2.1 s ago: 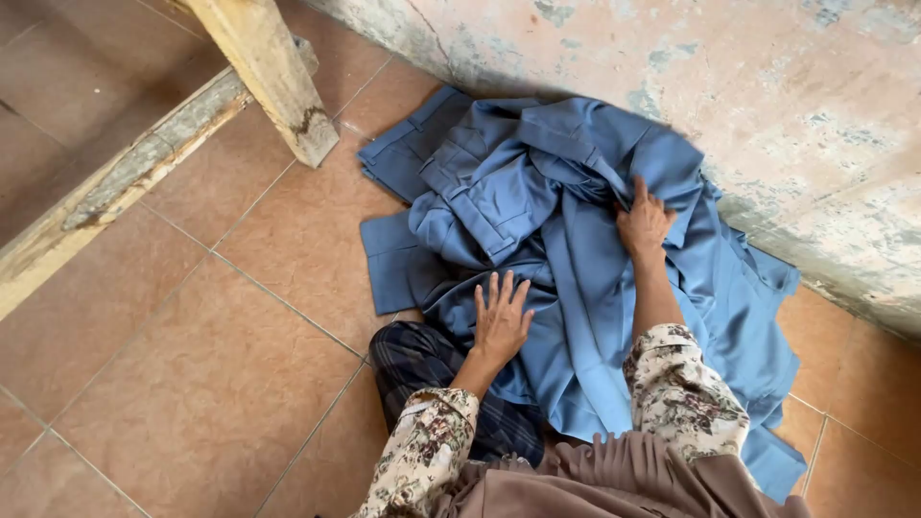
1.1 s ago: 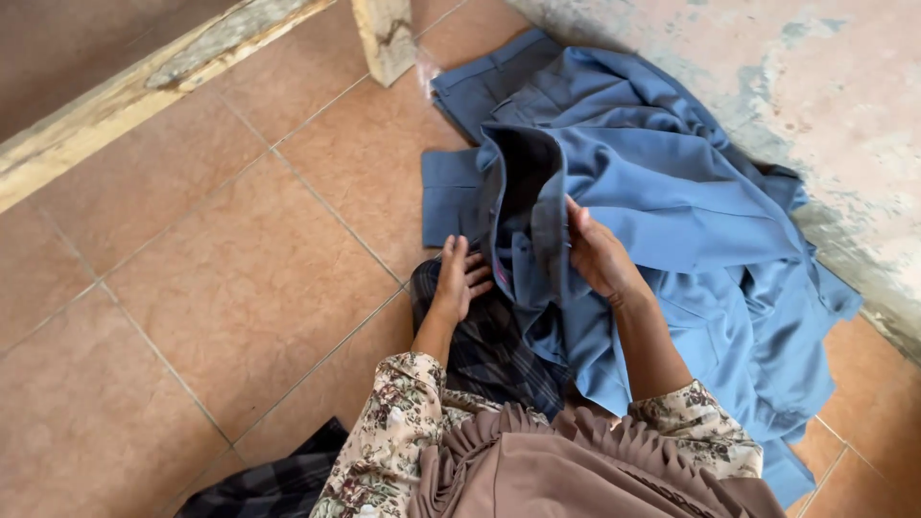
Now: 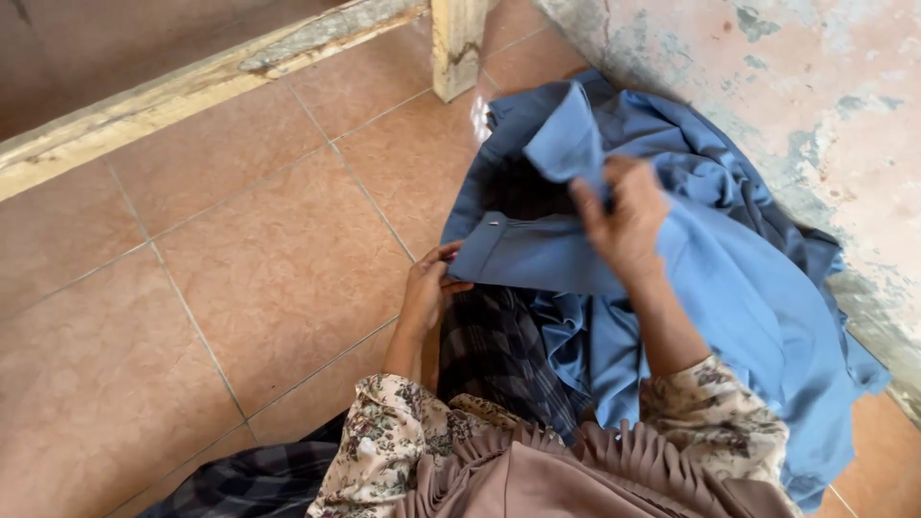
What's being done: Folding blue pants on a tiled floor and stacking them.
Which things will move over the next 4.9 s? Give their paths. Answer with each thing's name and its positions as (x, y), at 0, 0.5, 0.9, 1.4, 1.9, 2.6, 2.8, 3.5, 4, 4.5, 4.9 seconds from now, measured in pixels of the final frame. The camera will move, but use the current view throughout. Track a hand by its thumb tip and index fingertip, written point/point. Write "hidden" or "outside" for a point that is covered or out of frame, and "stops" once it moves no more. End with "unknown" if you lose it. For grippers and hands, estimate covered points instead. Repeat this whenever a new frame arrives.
blue pants: (676, 273) (646, 285) (638, 281) (597, 281) (521, 303) (440, 290) (441, 273) (428, 285) (414, 282) (392, 266) (283, 226)
left hand: (447, 265)/(459, 241) (446, 277)/(437, 268) (451, 249)/(408, 238) (361, 188)/(325, 177) (230, 222)/(188, 228) (134, 275)/(94, 288) (128, 270)/(82, 283) (136, 294)/(98, 309) (131, 319)/(95, 334) (142, 299)/(104, 309) (26, 326)/outside
right hand: (575, 183)/(594, 176) (482, 282)/(490, 276) (487, 289)/(465, 287) (604, 265)/(599, 270) (532, 294)/(528, 300) (520, 288)/(514, 272) (520, 246)/(515, 233) (473, 281)/(471, 263) (407, 292)/(401, 289) (434, 211)/(424, 213) (351, 211)/(344, 211)

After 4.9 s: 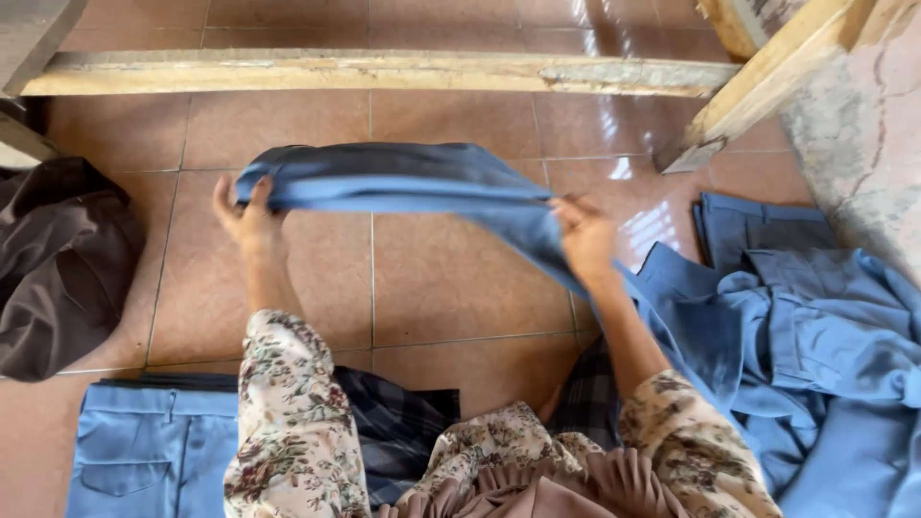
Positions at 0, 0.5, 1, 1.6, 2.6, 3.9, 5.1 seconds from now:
blue pants: (489, 194) (492, 274) (483, 276) (378, 268) (378, 261) (384, 282) (372, 289)
left hand: (264, 176)/(223, 177) (337, 288)/(348, 313) (365, 274)/(376, 286) (243, 306)/(243, 330) (357, 290)/(351, 305) (363, 340)/(352, 339) (390, 339)/(393, 315)
right hand: (555, 210)/(550, 207) (438, 297)/(429, 298) (469, 319)/(461, 310) (477, 316)/(475, 299) (521, 227)/(542, 225) (548, 291)/(571, 280) (573, 280)/(586, 273)

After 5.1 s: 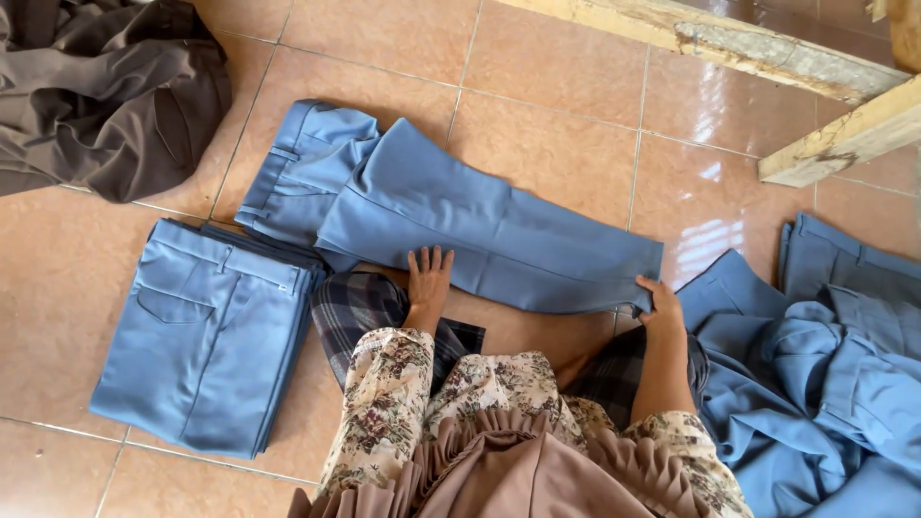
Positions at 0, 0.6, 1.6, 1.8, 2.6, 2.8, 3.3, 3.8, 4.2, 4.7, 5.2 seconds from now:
blue pants: (439, 219) (526, 237) (467, 227) (465, 223) (498, 217) (492, 215) (493, 220) (495, 214) (500, 214) (553, 226) (527, 226)
left hand: (441, 271)/(451, 250) (535, 317)/(576, 276) (488, 266)/(477, 255) (477, 272)/(461, 255) (460, 269)/(450, 259) (426, 257)/(401, 251) (389, 256)/(365, 236) (451, 255)/(453, 235) (524, 305)/(516, 259) (550, 326)/(545, 279) (428, 227)/(452, 234)
right hand: (636, 271)/(649, 270) (809, 260)/(822, 234) (610, 274)/(621, 261) (608, 290)/(630, 280) (552, 283)/(552, 260) (513, 287)/(502, 275) (502, 288)/(507, 292) (617, 260)/(614, 254) (635, 283)/(653, 278) (710, 254)/(714, 231) (493, 234)/(504, 201)

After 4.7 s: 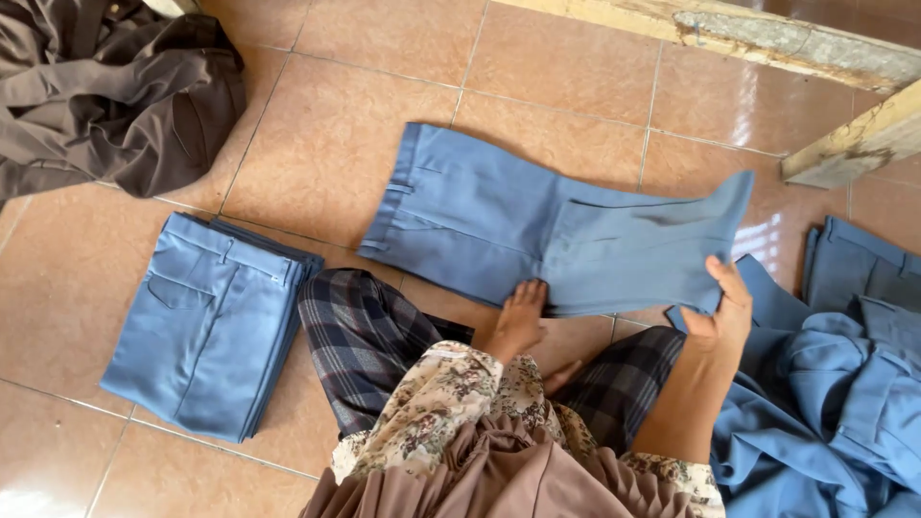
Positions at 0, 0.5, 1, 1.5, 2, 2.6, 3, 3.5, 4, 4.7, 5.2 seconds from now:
blue pants: (547, 230) (526, 229) (506, 223) stops
left hand: (545, 332)/(543, 284) (424, 228)/(451, 235) (427, 249)/(420, 238) (427, 245)/(419, 228) (425, 251)/(410, 235) (476, 258)/(468, 231) (471, 250)/(456, 226) (464, 252)/(452, 235) (459, 245)/(448, 222) stops
right hand: (708, 265)/(715, 240) (481, 238)/(495, 204) (535, 288)/(547, 265) (532, 298)/(542, 270) (544, 295)/(549, 271) (476, 269)/(479, 245) (579, 250)/(593, 232) (440, 231)/(437, 209) (585, 190)/(598, 171) (580, 254)/(598, 237) (558, 287)/(579, 267)

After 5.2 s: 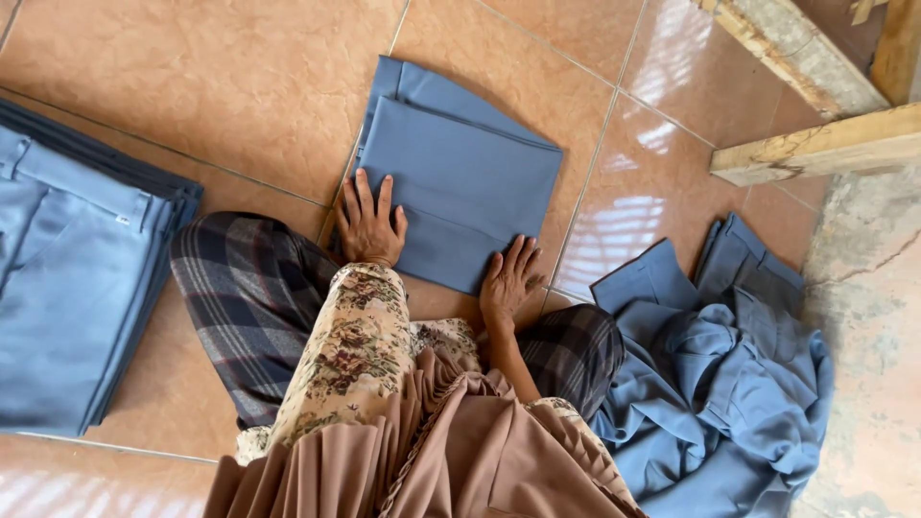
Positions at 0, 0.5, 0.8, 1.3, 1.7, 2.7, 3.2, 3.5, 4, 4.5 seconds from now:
blue pants: (455, 180) (455, 180) (453, 182) (393, 200) (477, 177) (453, 212) (394, 195) outside (10, 261) (12, 268)
left hand: (400, 204)/(388, 173) (368, 200)/(341, 167) (381, 208)/(351, 194) (359, 208)/(336, 188) (485, 238)/(482, 244) (432, 300)/(408, 282) (255, 243)/(273, 227) outside (24, 406)/outside (59, 408)/outside
right hand: (496, 255)/(520, 236) (491, 251)/(520, 227) (445, 289)/(491, 238) (435, 286)/(439, 250) (479, 262)/(471, 265) (531, 237)/(527, 242) (493, 162)/(494, 137) (147, 71)/(183, 37) (167, 224)/(207, 167) (156, 238)/(181, 176)

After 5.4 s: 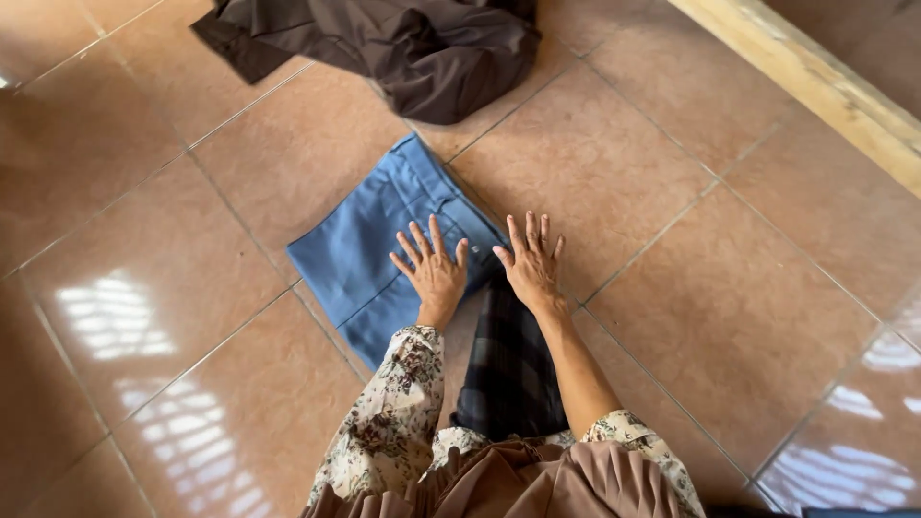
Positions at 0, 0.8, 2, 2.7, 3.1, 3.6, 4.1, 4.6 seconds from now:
left hand: (465, 242)/(431, 219) (639, 289)/(624, 249) outside outside outside outside outside outside
right hand: (497, 247)/(511, 217) (658, 310)/(689, 295) outside outside unknown

